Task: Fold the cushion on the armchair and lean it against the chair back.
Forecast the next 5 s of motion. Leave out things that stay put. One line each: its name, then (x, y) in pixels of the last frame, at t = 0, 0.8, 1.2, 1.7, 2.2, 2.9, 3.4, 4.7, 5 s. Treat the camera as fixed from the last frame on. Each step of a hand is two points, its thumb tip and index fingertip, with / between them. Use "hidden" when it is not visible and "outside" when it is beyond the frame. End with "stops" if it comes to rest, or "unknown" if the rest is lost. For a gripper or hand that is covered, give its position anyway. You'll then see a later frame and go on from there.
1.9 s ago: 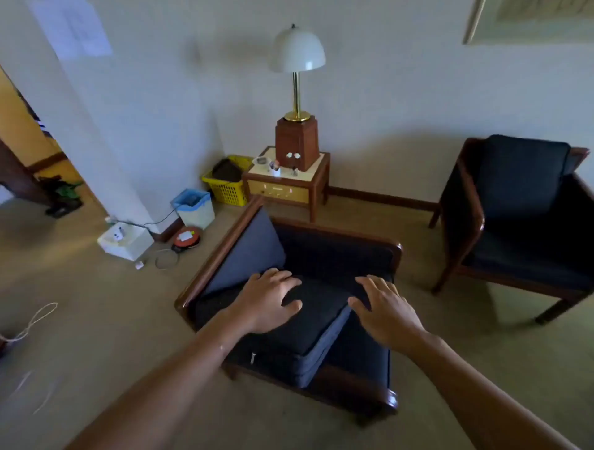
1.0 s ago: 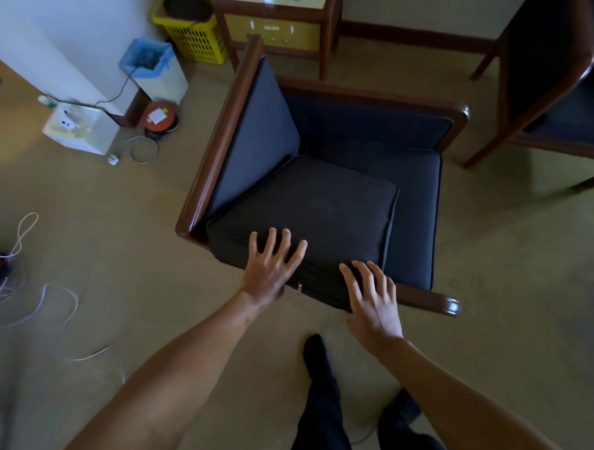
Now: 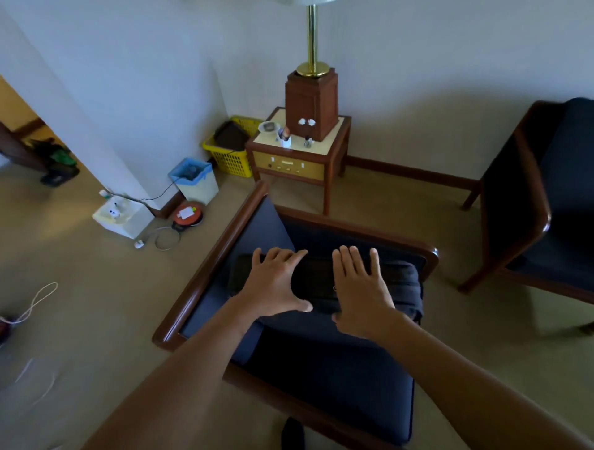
dark rectangular cushion: (323, 292) (346, 282) (357, 292) (355, 322) (355, 319) (321, 289) (297, 270) (263, 277) (268, 274)
left hand: (312, 305)/(306, 247) (292, 298)/(292, 257) (392, 305)/(388, 263) (407, 325)/(390, 293) (276, 280)/(256, 275) (224, 289)/(217, 290) (213, 325)/(202, 334) (192, 321)/(177, 344) (236, 290)/(216, 293)
right hand: (330, 311)/(338, 246) (327, 286)/(356, 256) (424, 329)/(449, 288) (448, 329)/(461, 308) (452, 309)/(458, 306) (416, 237)/(413, 236) (346, 192)/(343, 192) (275, 198)/(280, 196) (300, 221)/(296, 203)

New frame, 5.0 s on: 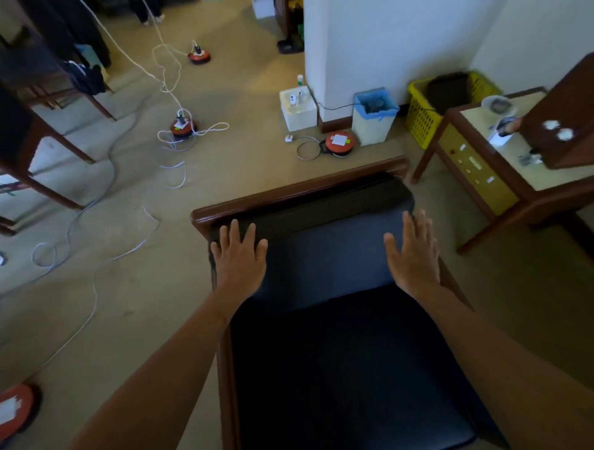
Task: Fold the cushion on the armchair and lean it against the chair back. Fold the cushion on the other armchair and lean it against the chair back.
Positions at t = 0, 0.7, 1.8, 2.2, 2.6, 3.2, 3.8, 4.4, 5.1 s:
left hand: (262, 238)/(251, 224) outside unknown
right hand: (389, 235)/(409, 213) outside unknown

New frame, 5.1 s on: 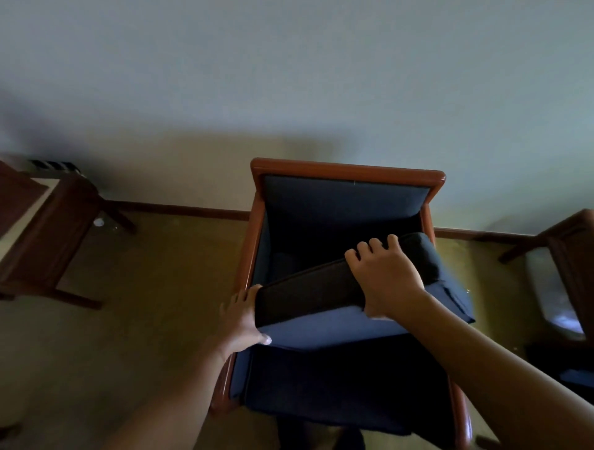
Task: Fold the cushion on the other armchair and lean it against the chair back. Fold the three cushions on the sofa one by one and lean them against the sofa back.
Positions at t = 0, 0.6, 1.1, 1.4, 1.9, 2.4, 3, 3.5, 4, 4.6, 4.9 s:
dark rectangular cushion: (353, 299) (356, 240) (358, 208) (352, 211) (349, 213) (349, 215) (349, 215) hidden hidden hidden hidden
left hand: (276, 342)/(262, 284) (266, 262)/(259, 219) (291, 206)/(291, 168) (296, 206)/(296, 173) (289, 211)/(290, 178) (339, 217)/(341, 194) outside outside outside outside outside
right hand: (362, 304)/(352, 251) (383, 251)/(392, 206) (389, 215)/(401, 184) (380, 214)/(390, 185) (379, 218)/(389, 189) (413, 231)/(430, 210) outside outside outside outside outside

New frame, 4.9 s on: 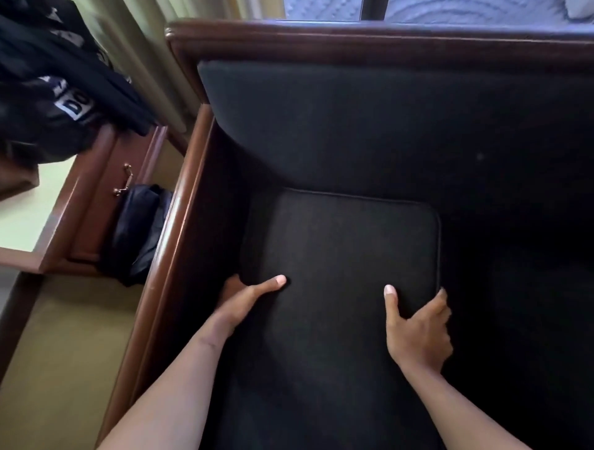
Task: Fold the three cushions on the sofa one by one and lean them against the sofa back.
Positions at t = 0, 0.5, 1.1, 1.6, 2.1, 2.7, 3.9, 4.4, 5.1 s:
dark rectangular cushion: (334, 315) (342, 329) (489, 444) (425, 420) (453, 401) (419, 294) (370, 153) (343, 157) (343, 157)
left hand: (285, 280)/(265, 273) (290, 314)/(271, 276) outside/(494, 299) outside/(546, 356) (297, 359)/(231, 300) (197, 202)/(189, 197) (209, 44)/(194, 65) (466, 146)/(452, 112) outside/(570, 366)
right hand: (390, 289)/(442, 291) (429, 294)/(456, 295) outside outside outside outside outside outside outside

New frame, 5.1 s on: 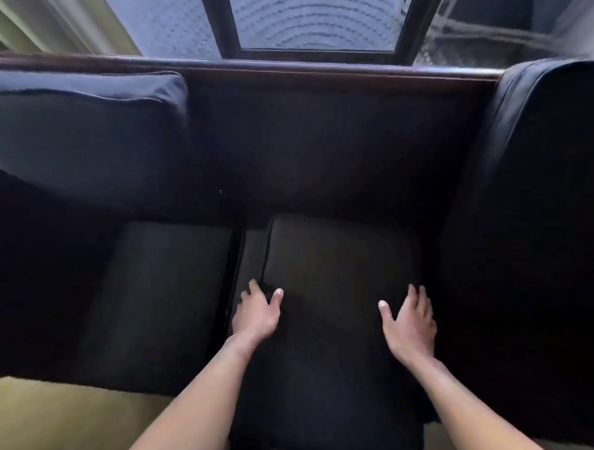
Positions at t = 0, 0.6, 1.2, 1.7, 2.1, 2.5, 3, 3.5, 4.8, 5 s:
dark rectangular cushion: (334, 325) (334, 336) (311, 324) (278, 337) (291, 337) (293, 318) (291, 300) (306, 211) (322, 151) (324, 153)
left hand: (278, 287)/(250, 280) (280, 282)/(255, 294) (272, 314)/(256, 272) (303, 331)/(300, 248) (318, 339)/(303, 263) (146, 294)/(136, 265) (132, 260)/(158, 258) (136, 155)/(162, 164) (222, 105)/(208, 103) (304, 97)/(288, 86)
right hand: (382, 302)/(414, 288) (384, 298)/(411, 309) (397, 302)/(416, 307) (387, 309)/(433, 235) (365, 339)/(365, 273) (413, 278)/(411, 246) (442, 245)/(440, 237) (481, 184)/(471, 187) (437, 114)/(466, 114) (469, 111)/(491, 91)

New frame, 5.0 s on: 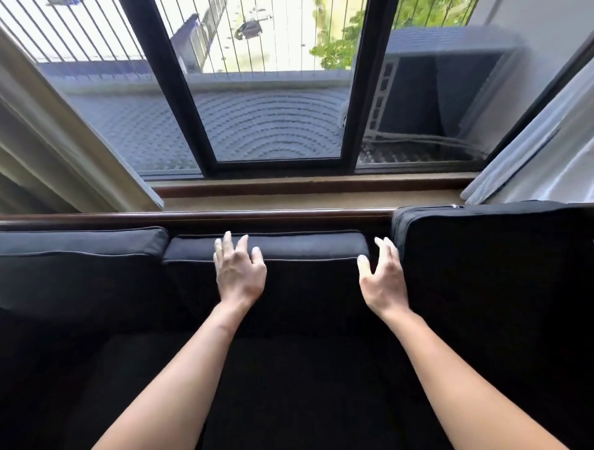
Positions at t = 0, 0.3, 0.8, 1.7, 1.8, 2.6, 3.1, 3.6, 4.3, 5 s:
dark rectangular cushion: (487, 292) (487, 292) (471, 289) (480, 326) (454, 336) (335, 373) (322, 360) (341, 357) (492, 306) (492, 275)
left hand: (253, 248)/(242, 237) (385, 244)/(364, 227) (437, 204)/(404, 208) (459, 284)/(418, 291) (458, 295)/(420, 300) (219, 382)/(211, 363) (193, 369)/(194, 358) (212, 362)/(215, 352) (421, 273)/(417, 270) (448, 231)/(442, 230)
right hand: (364, 255)/(378, 237) (461, 258)/(466, 238) (546, 217)/(575, 215) outside outside (382, 385)/(379, 331) (415, 313)/(435, 309) (469, 320)/(483, 324) outside outside

